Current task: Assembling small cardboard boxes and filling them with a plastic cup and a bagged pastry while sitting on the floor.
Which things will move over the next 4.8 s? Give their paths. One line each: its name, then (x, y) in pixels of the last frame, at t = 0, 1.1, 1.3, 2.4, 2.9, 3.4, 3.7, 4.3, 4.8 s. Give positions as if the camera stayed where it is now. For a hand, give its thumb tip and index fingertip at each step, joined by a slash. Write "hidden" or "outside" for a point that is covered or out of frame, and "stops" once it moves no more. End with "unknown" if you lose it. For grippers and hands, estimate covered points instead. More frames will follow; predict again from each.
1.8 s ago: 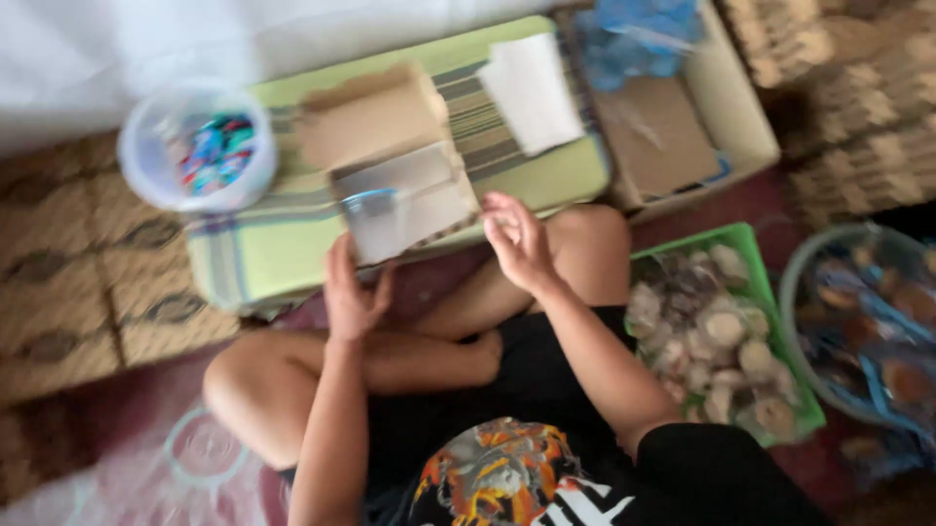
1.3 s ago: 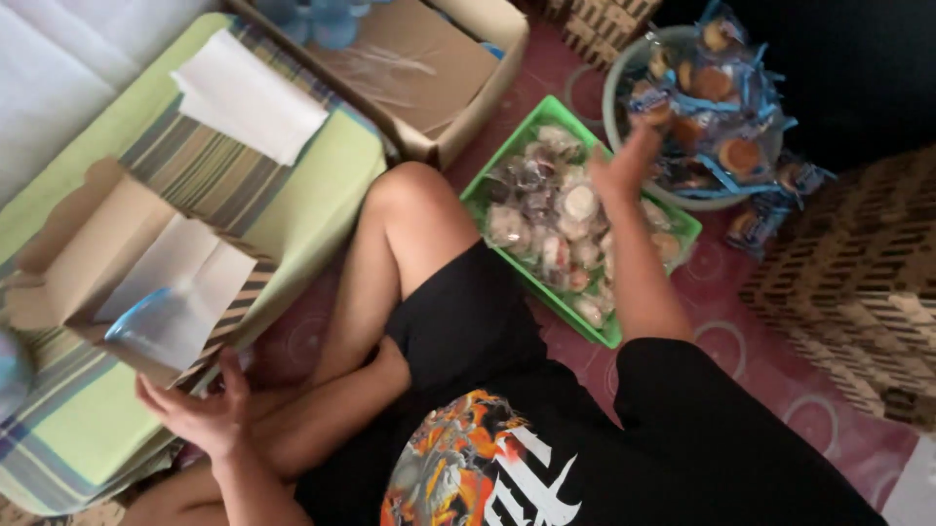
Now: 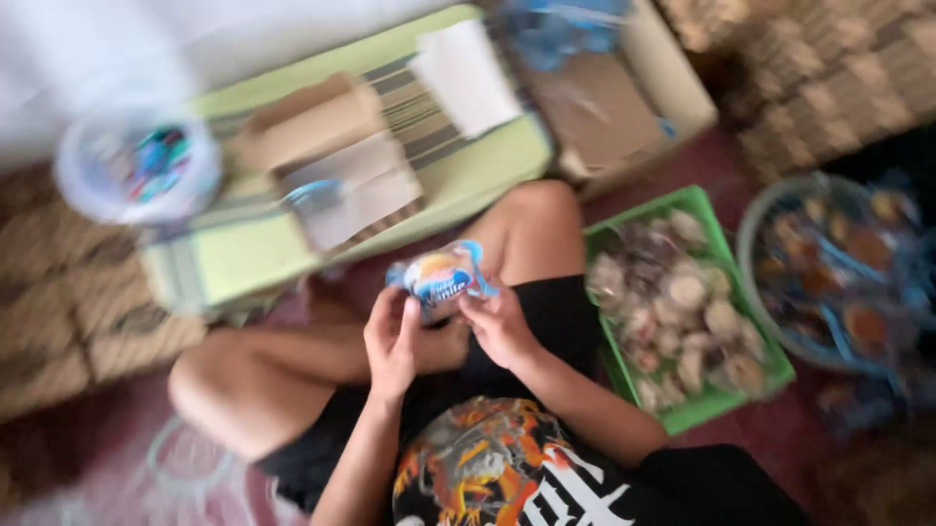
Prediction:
blue Susu Vanila bagged pastry: (442, 279) (407, 311) (401, 315) (404, 311) (400, 302) (412, 285) (408, 289) (383, 300) (348, 313)
left hand: (415, 306)/(412, 285) (370, 314)/(371, 314) (371, 317)/(367, 319) (350, 320)/(347, 326) (338, 297)/(344, 296) (391, 319)/(395, 311) (384, 322)/(385, 316) (353, 322)/(360, 317) (342, 331)/(349, 326)
right hand: (460, 300)/(469, 286) (439, 289)/(442, 293) (439, 302)/(445, 298) (454, 288)/(459, 291) (442, 300)/(439, 281) (444, 288)/(447, 275) (443, 297)/(448, 285) (436, 310)/(434, 284) (434, 325)/(436, 289)

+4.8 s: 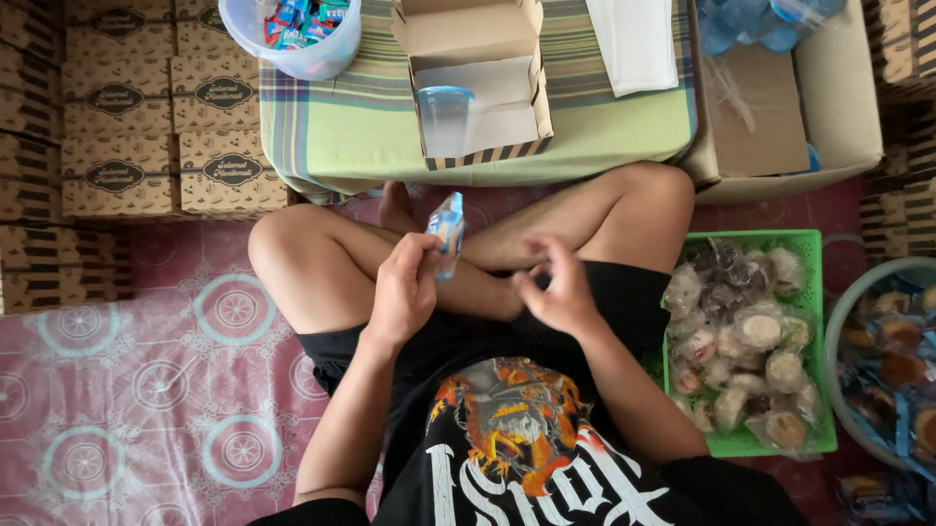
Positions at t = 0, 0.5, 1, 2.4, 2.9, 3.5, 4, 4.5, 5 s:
blue Susu Vanila bagged pastry: (446, 235) (480, 274) (490, 266) (451, 250) (473, 220) (476, 225) (485, 226) (481, 236) (476, 252)
left hand: (435, 251)/(443, 248) (442, 271)/(458, 269) (451, 270)/(445, 253) (442, 243)/(426, 238) (467, 274)/(447, 230) (460, 276)/(441, 250) (460, 275)/(450, 254) (469, 279)/(445, 255) (456, 281)/(436, 251)
right hand: (513, 276)/(526, 242) (506, 277)/(507, 269) (521, 274)/(532, 276) (498, 274)/(494, 259) (509, 252)/(508, 236) (502, 262)/(503, 248) (504, 265)/(505, 254) (502, 275)/(506, 263) (514, 277)/(526, 258)

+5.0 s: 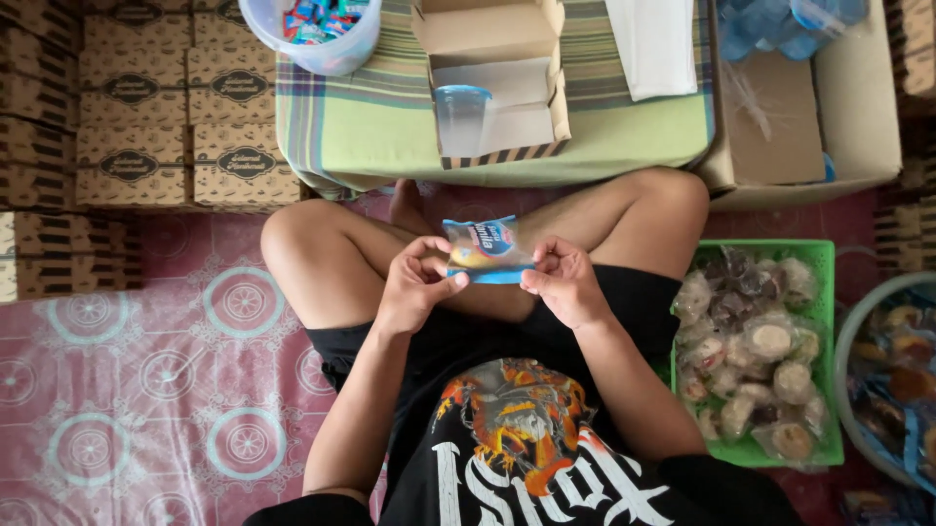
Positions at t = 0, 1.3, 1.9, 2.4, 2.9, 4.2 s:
blue Susu Vanila bagged pastry: (487, 250) (494, 265) (495, 263) (494, 276) (501, 280) (500, 268)
left hand: (466, 278)/(447, 248) (479, 267)/(477, 250) (473, 260)/(477, 248) (460, 255)/(467, 251) (463, 263)/(467, 264) (466, 258)/(468, 254)
right hand: (524, 276)/(537, 258) (515, 259)/(511, 237) (521, 246)/(511, 242) (518, 259)/(520, 236) (538, 245)/(539, 257) (544, 267)/(544, 256)

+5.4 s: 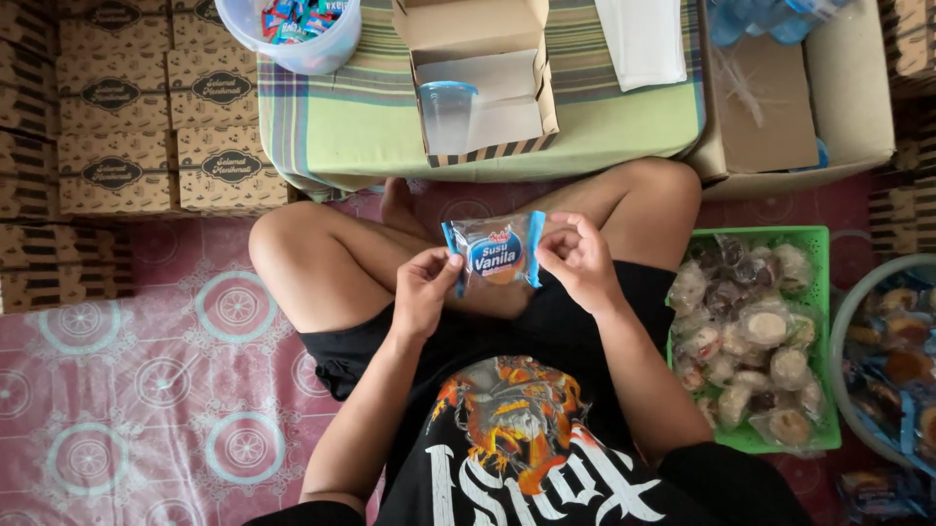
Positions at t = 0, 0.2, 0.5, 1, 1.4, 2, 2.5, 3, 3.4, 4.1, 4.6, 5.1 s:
blue Susu Vanila bagged pastry: (493, 253) (490, 254) (493, 257) (486, 249) (487, 240) (509, 153) (498, 98) (499, 108) (501, 109) (502, 112) (502, 122) (502, 122)
left hand: (460, 258)/(462, 256) (474, 265)/(474, 261) (471, 262)/(473, 258) (451, 258)/(450, 255) (443, 244)/(452, 243) (454, 152)/(452, 156) (460, 104)/(451, 99) (461, 109)/(454, 107) (469, 106)/(472, 83) (480, 132)/(470, 105) (443, 167)/(415, 141) (434, 177)/(428, 167)
right hand: (539, 253)/(552, 222) (544, 245)/(560, 224) (527, 253)/(527, 239) (536, 249)/(550, 245) (538, 239)/(548, 221) (563, 160)/(579, 157) (544, 94)/(541, 82) (534, 96)/(533, 87) (536, 99)/(535, 75) (541, 127)/(519, 77) (537, 147)/(568, 95) (540, 157)/(555, 137)

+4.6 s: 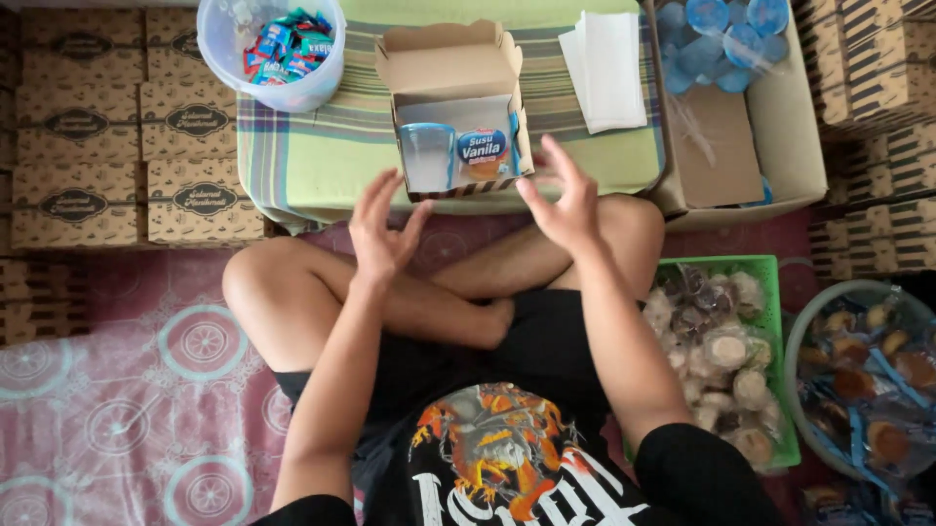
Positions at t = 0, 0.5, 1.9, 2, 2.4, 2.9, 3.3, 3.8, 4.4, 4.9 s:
left hand: (429, 199)/(401, 174) (419, 208)/(414, 199) (444, 206)/(453, 198) (444, 204)/(454, 199) (433, 204)/(387, 176) (416, 198)/(403, 191) (417, 278)/(405, 277) (437, 282)/(413, 278) (448, 282)/(413, 281) (447, 284)/(412, 280)
right hand: (518, 181)/(547, 134) (520, 189)/(534, 171) (519, 190)/(512, 188) (518, 190)/(511, 190) (521, 197)/(542, 157) (532, 190)/(536, 181) (618, 265)/(623, 262) (789, 382)/(793, 378) (763, 377)/(789, 376) (792, 400)/(809, 394)

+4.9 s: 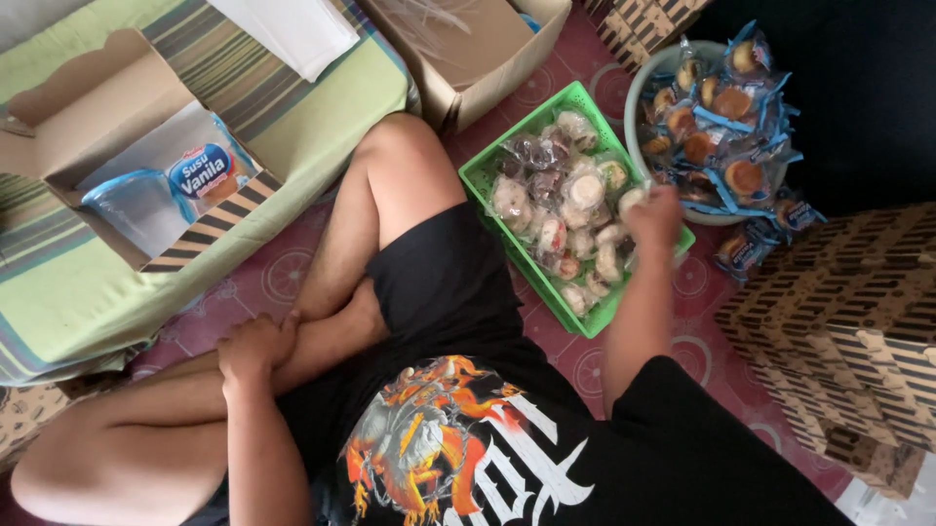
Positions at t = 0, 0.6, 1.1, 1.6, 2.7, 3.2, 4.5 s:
pale round pastry in clear bag: (635, 206) (462, 201) (306, 319) (321, 310) (293, 328) (280, 327) (290, 333)
left hand: (293, 314)/(265, 330) (357, 317)/(368, 296) (308, 338)/(275, 291) (291, 326)/(288, 320) (266, 340)/(248, 331) (253, 342)/(244, 329) (272, 356)/(247, 337)
right hand: (642, 208)/(653, 193) (498, 211)/(507, 163) (361, 298)/(351, 264) (336, 287)/(331, 282) (306, 295)/(297, 290) (289, 297)/(277, 294) (303, 314)/(322, 311)

